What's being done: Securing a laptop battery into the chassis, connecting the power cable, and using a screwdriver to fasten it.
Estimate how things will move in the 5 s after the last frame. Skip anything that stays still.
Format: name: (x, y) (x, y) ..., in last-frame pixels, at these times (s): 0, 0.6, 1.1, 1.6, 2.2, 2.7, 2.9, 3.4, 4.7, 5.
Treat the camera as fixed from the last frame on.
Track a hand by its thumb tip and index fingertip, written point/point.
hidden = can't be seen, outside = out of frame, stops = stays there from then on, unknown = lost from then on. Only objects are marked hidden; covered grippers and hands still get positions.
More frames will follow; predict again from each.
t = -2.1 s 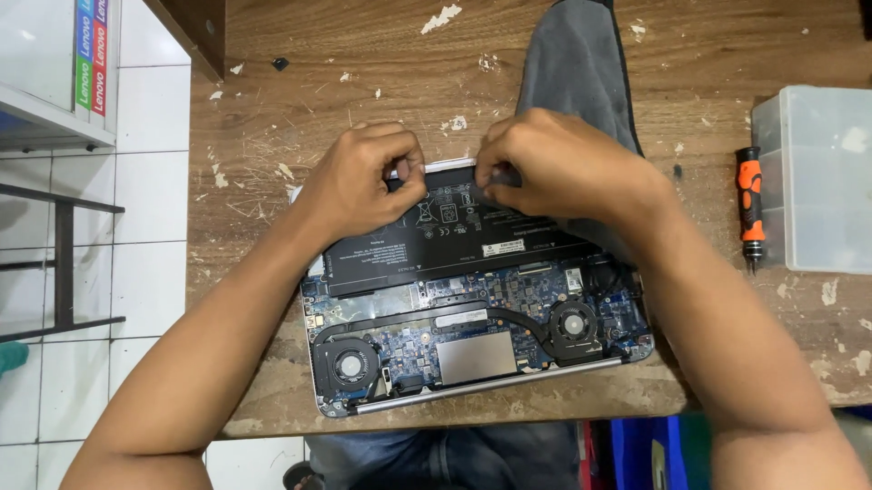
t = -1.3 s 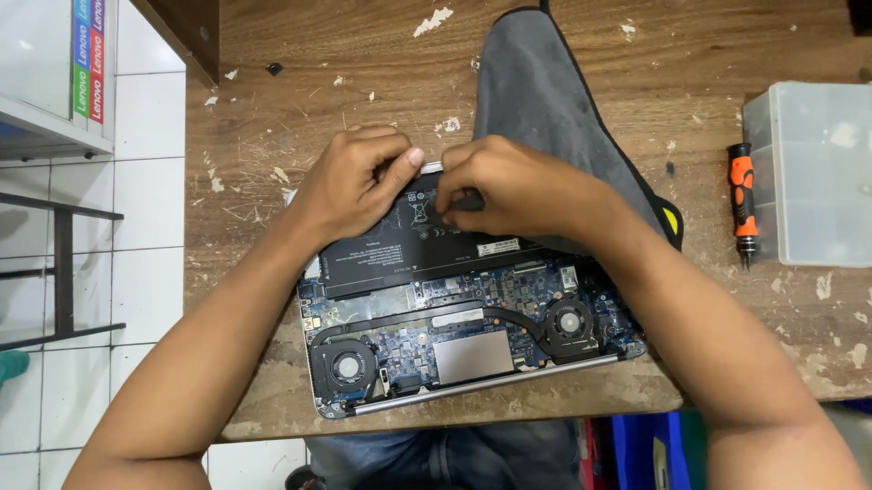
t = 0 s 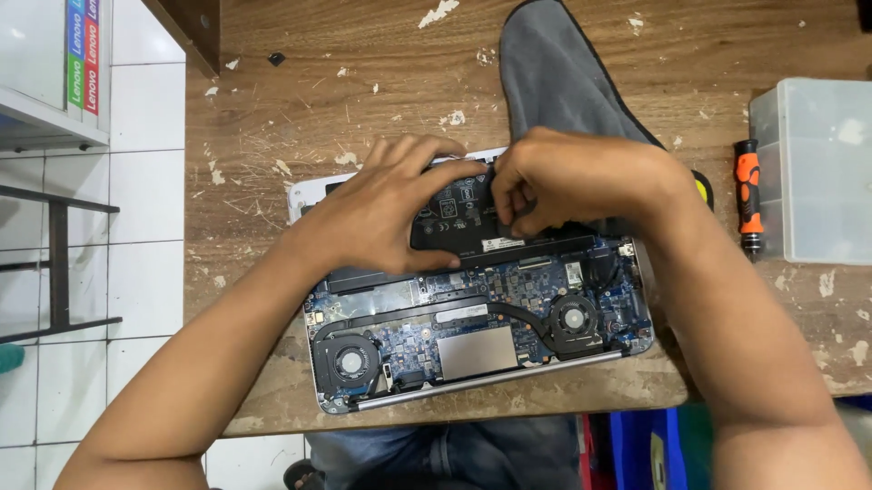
gray microfiber cloth: (575, 102) (562, 124) (564, 124) (557, 105) (587, 95) (588, 117) (595, 114) (538, 127) (639, 118) (639, 114)
opened silver laptop with black battery: (469, 282) (469, 282) (467, 280) (454, 260) stops
left hand: (452, 266)/(478, 173) (455, 282)/(486, 151) (455, 286)/(487, 141) (435, 260)/(464, 126) (442, 257)/(475, 147) (458, 239)/(459, 112) (464, 232)/(458, 112) (408, 190)/(462, 129) (422, 185)/(460, 154) (424, 186)/(460, 158)
right hand: (518, 234)/(511, 227) (493, 260)/(481, 250) (486, 256)/(476, 253) (501, 236)/(491, 230) (535, 225)/(525, 216) (465, 177)/(456, 171) (466, 157)/(463, 152) (455, 258)/(453, 260) (516, 145)/(509, 152) (514, 153)/(516, 164)

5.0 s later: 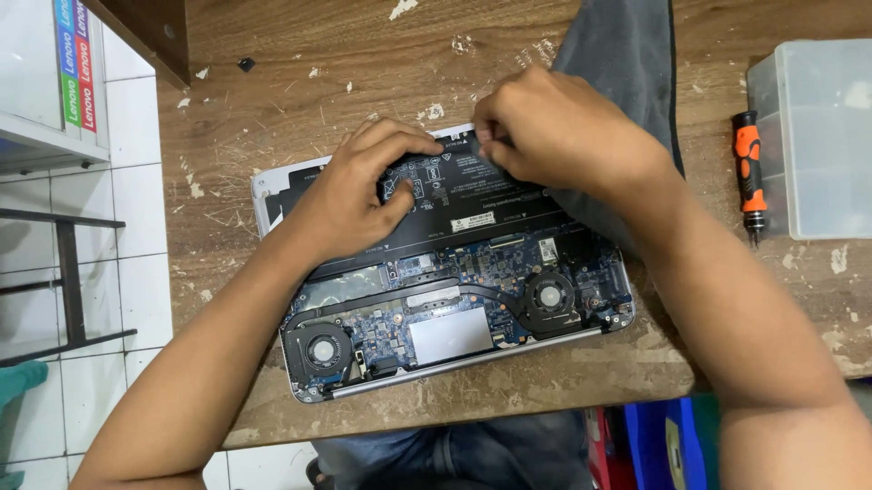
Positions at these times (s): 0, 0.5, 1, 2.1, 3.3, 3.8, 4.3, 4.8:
gray microfiber cloth: (624, 93) (624, 93) (621, 92) (596, 102) (590, 105) (587, 105) (579, 108) (572, 108)
right hand: (496, 144)/(499, 154) (498, 149)/(499, 156) (503, 154)/(500, 166) (469, 186)/(472, 192) (478, 201)/(477, 206) (486, 216)/(486, 217) (462, 201)/(471, 206) (448, 201)/(455, 206)

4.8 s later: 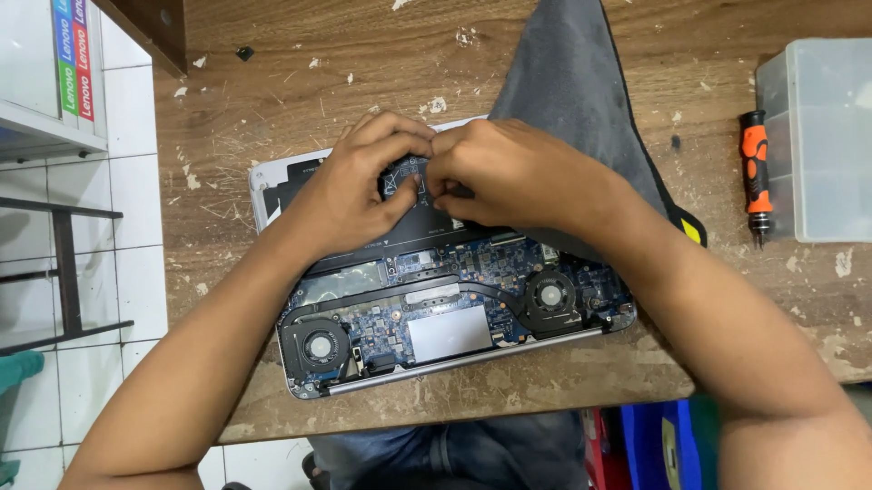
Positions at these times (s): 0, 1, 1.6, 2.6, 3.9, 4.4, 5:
gray microfiber cloth: (578, 106) (565, 113) (557, 116) (561, 111) (599, 97) stops
right hand: (449, 198)/(456, 204) (456, 235)/(458, 234) (436, 228)/(440, 223) (471, 244)/(470, 240) (482, 179)/(482, 185) (513, 224)/(510, 229) (512, 213)/(507, 221)

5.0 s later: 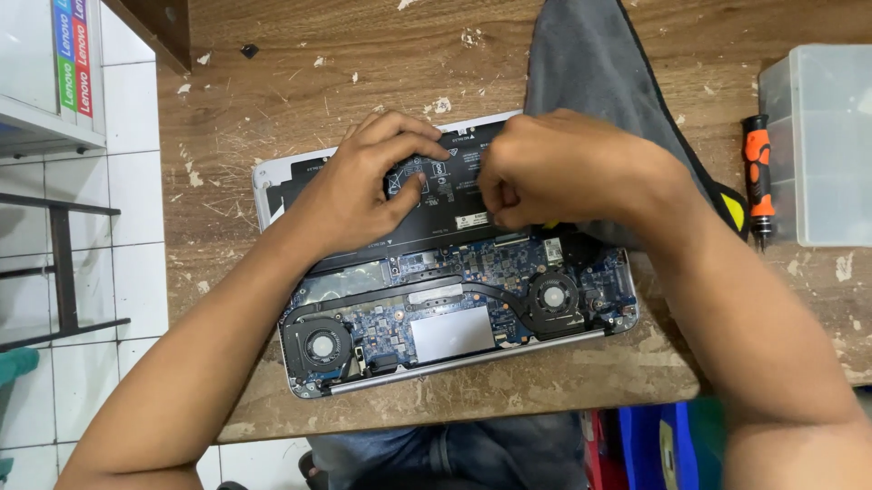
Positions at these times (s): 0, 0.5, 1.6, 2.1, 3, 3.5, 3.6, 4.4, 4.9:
gray microfiber cloth: (599, 101) (600, 103) (619, 97) (667, 93) (679, 113) (651, 118) (642, 118) (643, 108) (649, 108)
left hand: (419, 180)/(445, 159) (418, 180)/(446, 159) (422, 180)/(445, 159) (421, 182)/(450, 152) (439, 202)/(460, 172) (444, 203)/(466, 164) (447, 207)/(468, 164) (465, 290)/(472, 162) (466, 279)/(473, 159)
right hand: (516, 213)/(511, 221) (521, 220)/(517, 223) (468, 142)/(469, 132) (518, 137)/(518, 130) (528, 176)/(524, 164) (501, 184)/(496, 182) (500, 193)/(494, 188) (520, 189)/(509, 183) (526, 180)/(518, 176)

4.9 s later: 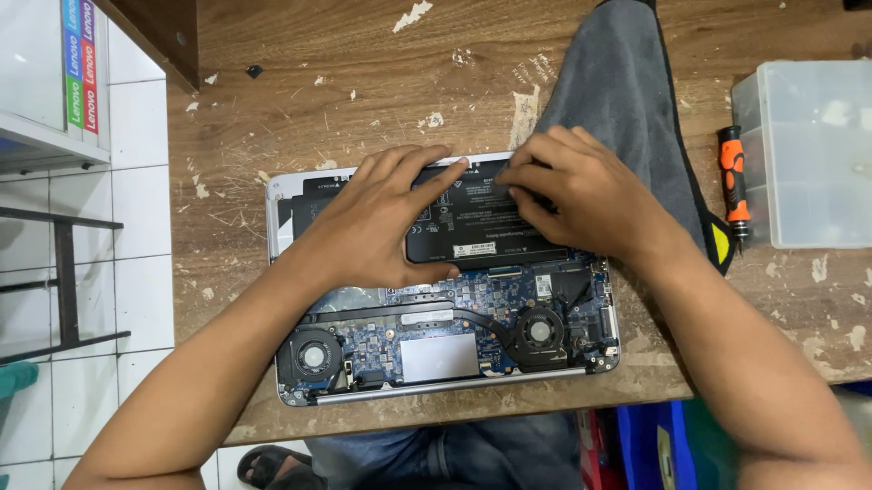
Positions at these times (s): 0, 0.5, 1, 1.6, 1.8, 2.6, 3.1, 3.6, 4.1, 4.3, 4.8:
gray microfiber cloth: (624, 120) (624, 118) (608, 137) (611, 130) (622, 119) (614, 128) (598, 135) (605, 133) (597, 137) (573, 145) (575, 144)
left hand: (457, 282)/(463, 169) (451, 260)/(450, 149) (449, 259)/(450, 147) (454, 258)/(451, 141) (455, 259)/(450, 140) (455, 259)/(450, 140) (454, 259)/(449, 145) (458, 268)/(458, 153) stops
right hand: (513, 188)/(506, 185) (529, 217)/(518, 213) (498, 226)/(488, 225) (519, 231)/(501, 223) (541, 228)/(523, 218) (517, 219)/(503, 212) (484, 221)/(473, 215) (491, 211)/(483, 205) (484, 228)/(477, 220) (473, 259)/(459, 249) (490, 267)/(477, 257)

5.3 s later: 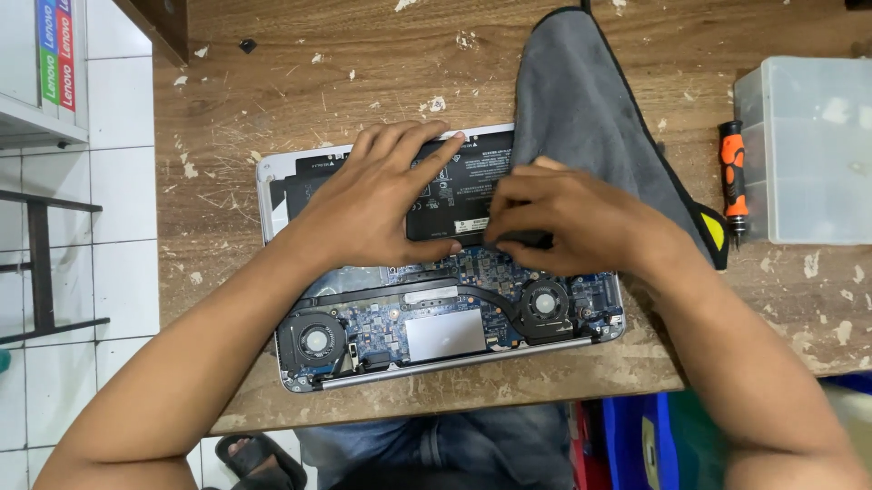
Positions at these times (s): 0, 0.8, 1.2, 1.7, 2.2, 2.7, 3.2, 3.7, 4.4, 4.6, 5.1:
gray microfiber cloth: (590, 129) (584, 130) (595, 126) (597, 128) (619, 128) (655, 121) (666, 107) (626, 140) (626, 129) (643, 118) (647, 117)
right hand: (498, 248)/(487, 242) (477, 250)/(466, 239) (490, 231)/(479, 223) (489, 236)/(478, 231) (500, 217)/(489, 211) (539, 192)/(536, 182) (551, 198)/(542, 190) (504, 224)/(496, 218) (533, 238)/(520, 234) (571, 234)/(553, 229) (565, 221)/(548, 218)

